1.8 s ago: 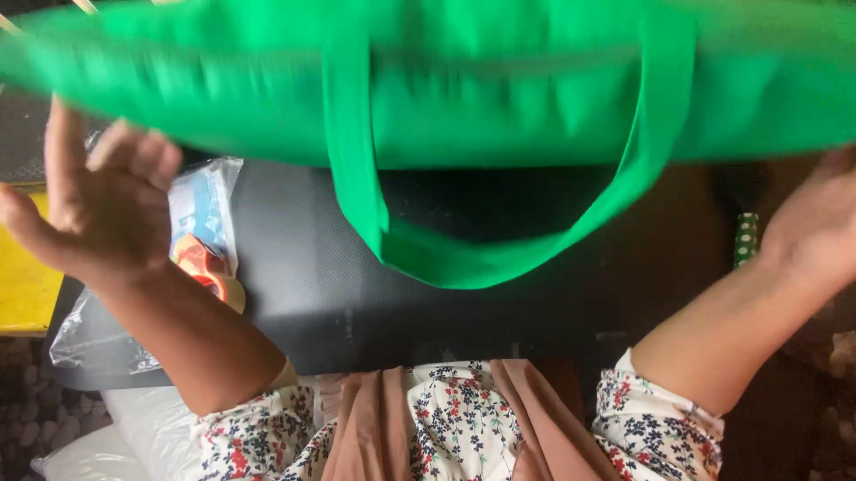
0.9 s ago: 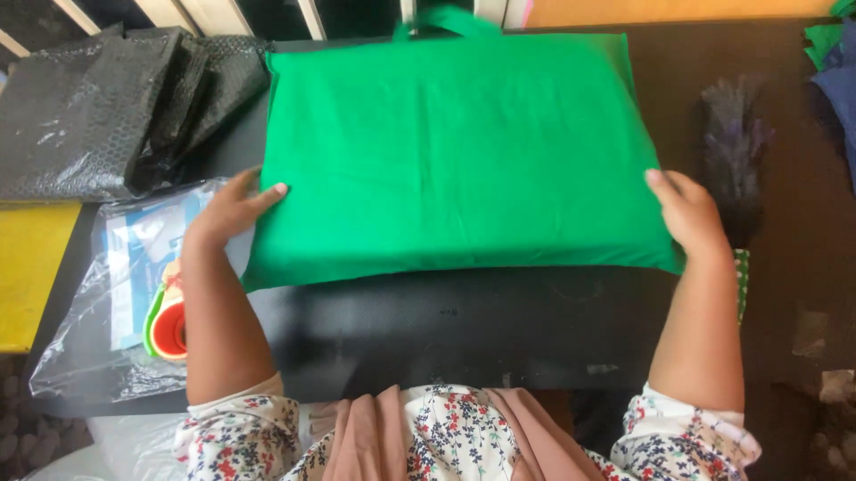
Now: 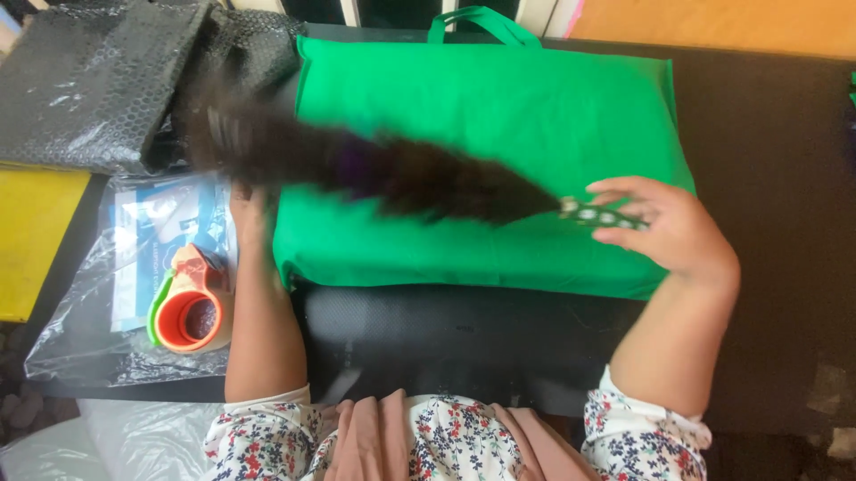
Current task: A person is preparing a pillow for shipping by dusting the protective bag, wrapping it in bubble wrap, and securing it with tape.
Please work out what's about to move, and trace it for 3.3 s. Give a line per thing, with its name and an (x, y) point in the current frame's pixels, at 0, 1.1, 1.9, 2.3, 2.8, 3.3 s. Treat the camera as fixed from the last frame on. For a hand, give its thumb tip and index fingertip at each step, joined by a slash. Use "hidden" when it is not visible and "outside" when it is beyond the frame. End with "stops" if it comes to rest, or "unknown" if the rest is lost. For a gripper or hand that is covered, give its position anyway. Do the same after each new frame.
feather duster with green dotted handle: (421, 180) (449, 86) (563, 171) (556, 147) (640, 87) (651, 88)
left hand: (262, 180)/(254, 190) (257, 197)/(240, 196) (259, 187)/(243, 185) (255, 175)/(242, 188) stops
right hand: (599, 237)/(595, 187) (574, 179)/(587, 157) (691, 219)/(693, 209) (687, 206)/(692, 197) (721, 180)/(725, 173) (738, 170)/(738, 166)

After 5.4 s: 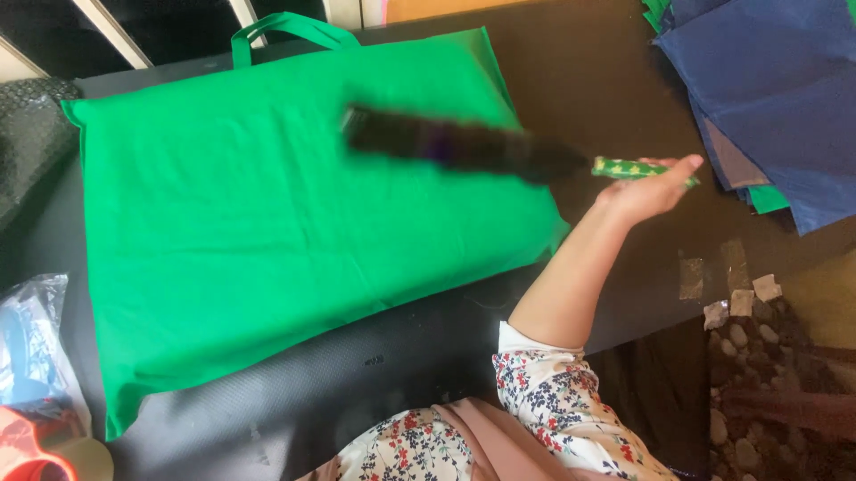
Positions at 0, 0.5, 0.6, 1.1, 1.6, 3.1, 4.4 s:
feather duster with green dotted handle: (515, 152) (288, 95) (322, 79) (238, 97) (276, 85) (98, 252) (596, 268)
right hand: (698, 164)/(667, 171) (388, 119)/(391, 106) (409, 100)/(408, 92) (359, 124)/(368, 117) (377, 119)/(389, 109) (227, 304)/(219, 281) (662, 345)/(653, 328)

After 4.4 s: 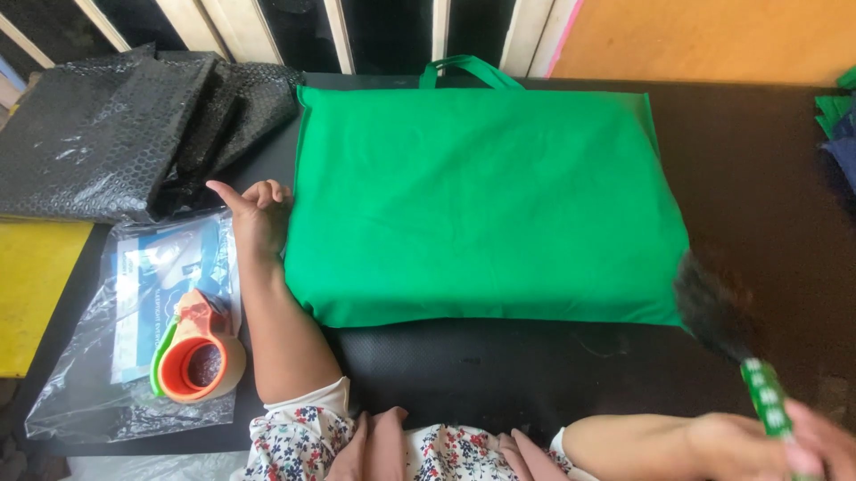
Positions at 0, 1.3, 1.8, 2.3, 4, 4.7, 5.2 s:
green fabric pillow bag: (481, 207) (481, 207) (481, 207) (481, 207) (481, 207) (701, 221) (769, 199)
feather duster with green dotted handle: (733, 337) (776, 379) (515, 312) (707, 386) (782, 269) (724, 229) (724, 229)
left hand: (208, 185)/(259, 211) (220, 186)/(276, 186) (217, 191)/(270, 189) (214, 190)/(268, 191) (248, 185)/(279, 193) (464, 234)/(443, 215) (599, 257)/(601, 244)
right hand: (805, 439)/(795, 418) outside (734, 327)/(698, 312) outside outside/(831, 385) outside (694, 310)/(719, 264)

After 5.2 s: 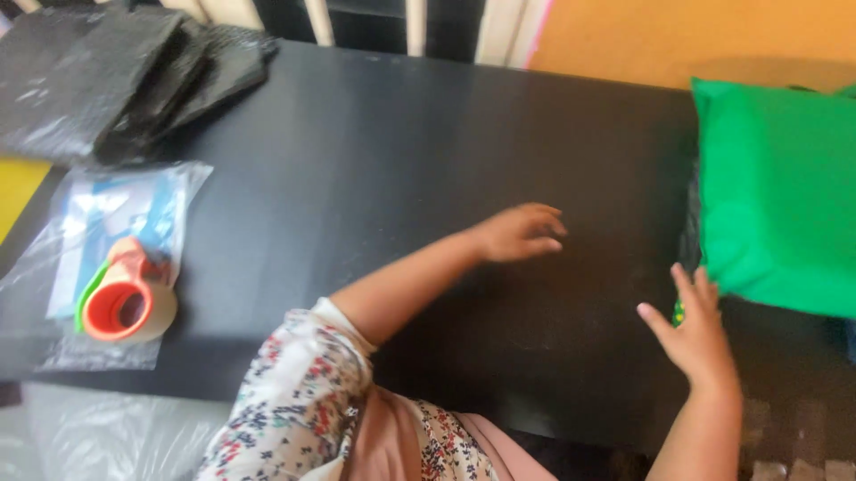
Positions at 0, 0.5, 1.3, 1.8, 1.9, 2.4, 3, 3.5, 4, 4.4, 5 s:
black bubble wrap sheet: (87, 83) (87, 83) (138, 45) (399, 160) (410, 150) (409, 155) (439, 160) (490, 199) (494, 190) (445, 191) (325, 169)
left hand: (557, 248)/(562, 235) (153, 115)/(62, 81) (89, 11)/(79, 13) (244, 52)/(311, 59) (266, 76)/(320, 91) (232, 116)/(262, 146) (285, 187)/(262, 150) (337, 223)/(328, 178) (371, 291)/(367, 224) (289, 205)/(300, 190) (7, 108)/outside
right hand: (644, 310)/(676, 268) (544, 315)/(570, 284) (541, 303)/(569, 281) (513, 302)/(584, 232) (495, 295)/(533, 223) (518, 250)/(558, 213) (597, 208)/(621, 193) (668, 304)/(730, 298) (353, 240)/(354, 192) (322, 286)/(329, 225) (536, 274)/(541, 250)

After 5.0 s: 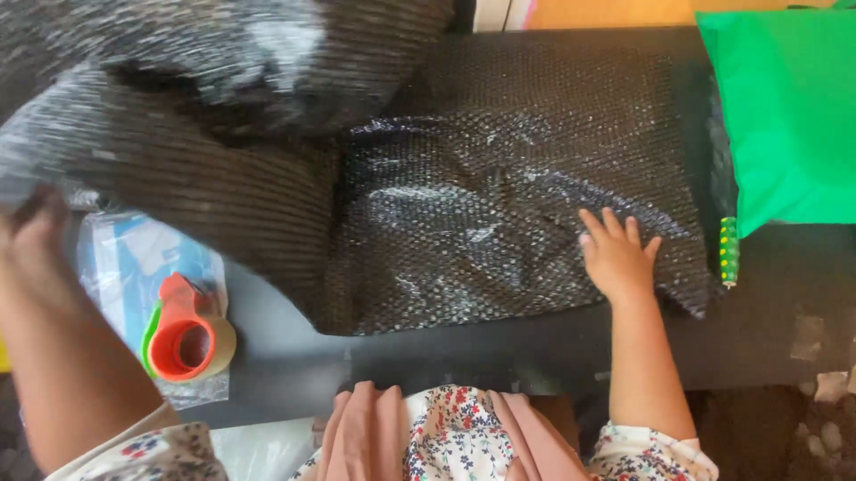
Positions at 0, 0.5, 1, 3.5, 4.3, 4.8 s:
green fabric pillow bag: (792, 118) (792, 118) (792, 118) (572, 165) (355, 169) (426, 156)
black bubble wrap sheet: (354, 167) (345, 161) (336, 183) (295, 203) (419, 307) (413, 324)
left hand: (4, 160)/outside (93, 331)/(120, 314) (363, 416)/(381, 425) (372, 220)/(358, 185) (181, 211)/(109, 185) (269, 232)/(217, 183)
right hand: (585, 236)/(584, 212) (613, 217)/(643, 177) (621, 275)/(626, 278) (764, 249)/(755, 254) (679, 274)/(677, 264) unknown

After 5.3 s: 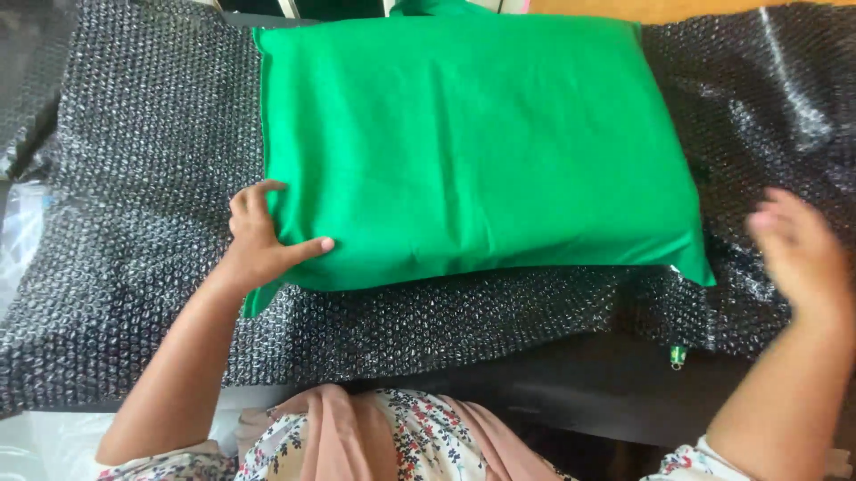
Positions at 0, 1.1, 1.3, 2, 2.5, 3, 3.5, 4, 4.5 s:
green fabric pillow bag: (475, 154) (478, 158) (458, 164) (448, 192) (426, 216) (417, 220) (433, 222) stops
black bubble wrap sheet: (428, 294) (428, 294) (428, 294) (428, 294) (428, 294) (428, 294) (428, 294) (336, 343) (342, 329)
left hand: (327, 245)/(277, 189) (310, 234)/(298, 195) (273, 254)/(268, 218) (296, 359)/(208, 305) (215, 350)/(232, 308) (233, 303)/(216, 253) (252, 299)/(240, 247) (77, 305)/(22, 313) (40, 303)/(38, 303)
right hand: (728, 234)/(790, 152) (681, 183)/(684, 178) (680, 209)/(683, 208) (679, 240)/(674, 240) (665, 293)/(654, 289) (635, 290)/(641, 269) (646, 286)/(661, 259) (343, 339)/(311, 295) (331, 285)/(305, 276)

